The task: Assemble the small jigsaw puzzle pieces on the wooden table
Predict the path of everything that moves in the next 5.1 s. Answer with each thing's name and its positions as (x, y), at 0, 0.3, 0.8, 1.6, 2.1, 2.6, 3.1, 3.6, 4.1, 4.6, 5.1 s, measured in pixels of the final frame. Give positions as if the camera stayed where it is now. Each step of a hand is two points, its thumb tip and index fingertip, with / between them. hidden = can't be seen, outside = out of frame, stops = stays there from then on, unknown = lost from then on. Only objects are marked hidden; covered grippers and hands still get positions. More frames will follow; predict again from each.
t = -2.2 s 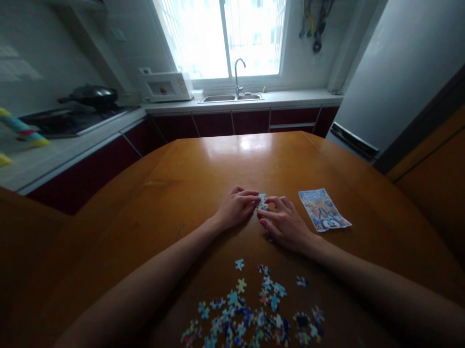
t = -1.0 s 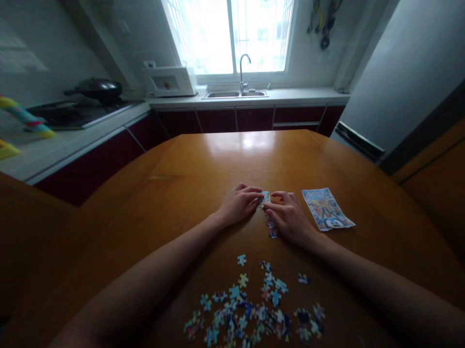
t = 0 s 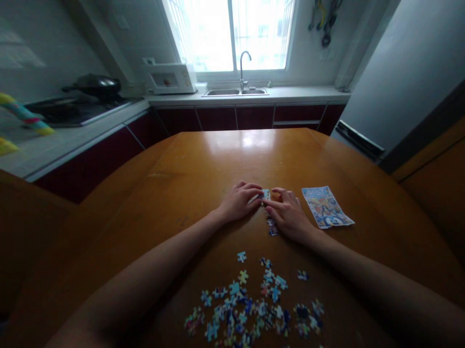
left hand: (262, 200)/(265, 196) (263, 200)/(265, 196) (263, 200)/(265, 194) (252, 196)/(261, 196) (260, 196)/(264, 191) (263, 200)/(265, 191) (262, 199)/(265, 194) (259, 196)/(262, 197) (255, 197)/(262, 202) stops
right hand: (268, 207)/(261, 201) (270, 203)/(263, 201) (268, 203)/(262, 202) (281, 199)/(272, 197) (274, 217)/(267, 197) (274, 236)/(260, 200) (274, 232)/(261, 198) (282, 201)/(272, 192) (275, 203)/(269, 202) stops

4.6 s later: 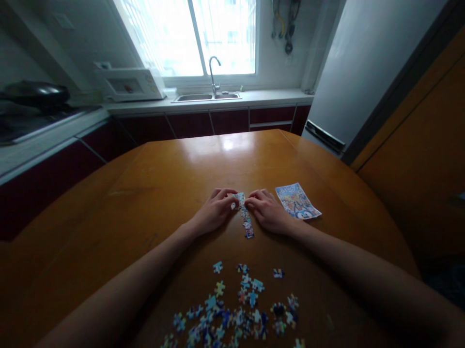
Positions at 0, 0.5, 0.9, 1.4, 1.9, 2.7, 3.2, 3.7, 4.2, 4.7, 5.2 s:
left hand: (233, 205)/(240, 206) (233, 206)/(241, 206) (233, 207)/(241, 206) (231, 206)/(241, 207) (222, 202)/(232, 202) (223, 206)/(235, 207) (226, 206)/(236, 210) (226, 201)/(234, 203) (229, 200)/(233, 202) (228, 205)/(237, 208) (223, 204)/(235, 205)
right hand: (249, 207)/(244, 207) (250, 207)/(243, 207) (250, 208)/(243, 207) (249, 209)/(243, 207) (258, 202)/(248, 197) (255, 204)/(246, 201) (255, 203)/(246, 202) (254, 203)/(245, 202) stops

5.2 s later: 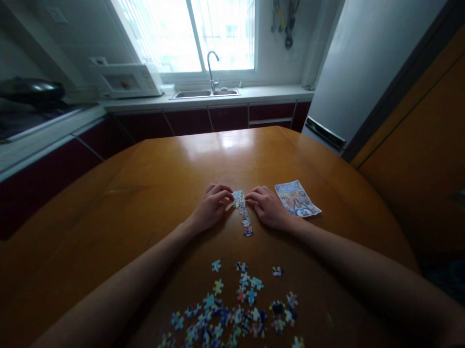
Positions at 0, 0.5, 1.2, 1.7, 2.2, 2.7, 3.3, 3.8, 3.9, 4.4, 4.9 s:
left hand: (222, 202)/(233, 203) (222, 201)/(233, 202) (223, 201)/(233, 202) (223, 201)/(233, 203) (220, 196)/(224, 199) (221, 198)/(226, 200) (222, 200)/(227, 204) stops

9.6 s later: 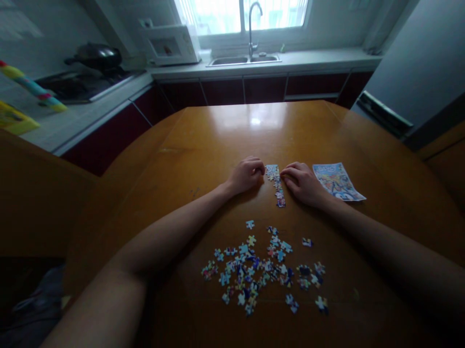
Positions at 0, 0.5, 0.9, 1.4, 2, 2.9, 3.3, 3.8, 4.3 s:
multicolored jigsaw piece: (249, 308) (249, 308) (249, 308) (251, 309) (264, 244) (279, 176) (271, 177) (273, 179) (274, 180)
left hand: (258, 172)/(263, 176) (257, 172)/(263, 176) (258, 171)/(263, 176) (258, 171)/(263, 177) (257, 172)/(262, 176) (276, 179)/(278, 176) (272, 178)/(273, 177) (272, 181)/(272, 182) (271, 183)/(273, 183)
right hand: (285, 178)/(279, 178) (285, 178)/(279, 178) (284, 180)/(278, 179) (253, 319)/(261, 316) (251, 325)/(255, 326) (283, 174)/(283, 176) (292, 167)/(289, 169) (286, 178)/(278, 180) (283, 179)/(276, 181)

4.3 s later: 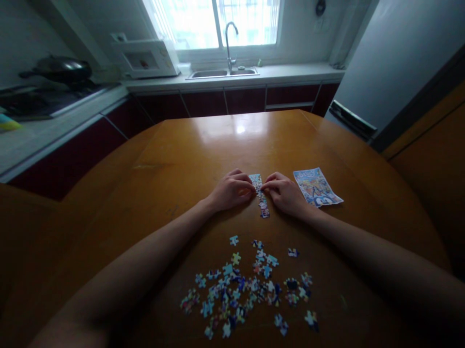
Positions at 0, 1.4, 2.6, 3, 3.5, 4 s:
left hand: (255, 194)/(256, 194) (247, 188)/(255, 193) (245, 187)/(253, 195) stops
right hand: (266, 188)/(260, 192) (265, 192)/(256, 194) (269, 192)/(258, 191) (268, 195)/(254, 194) (266, 190)/(256, 186) (288, 234)/(279, 236)

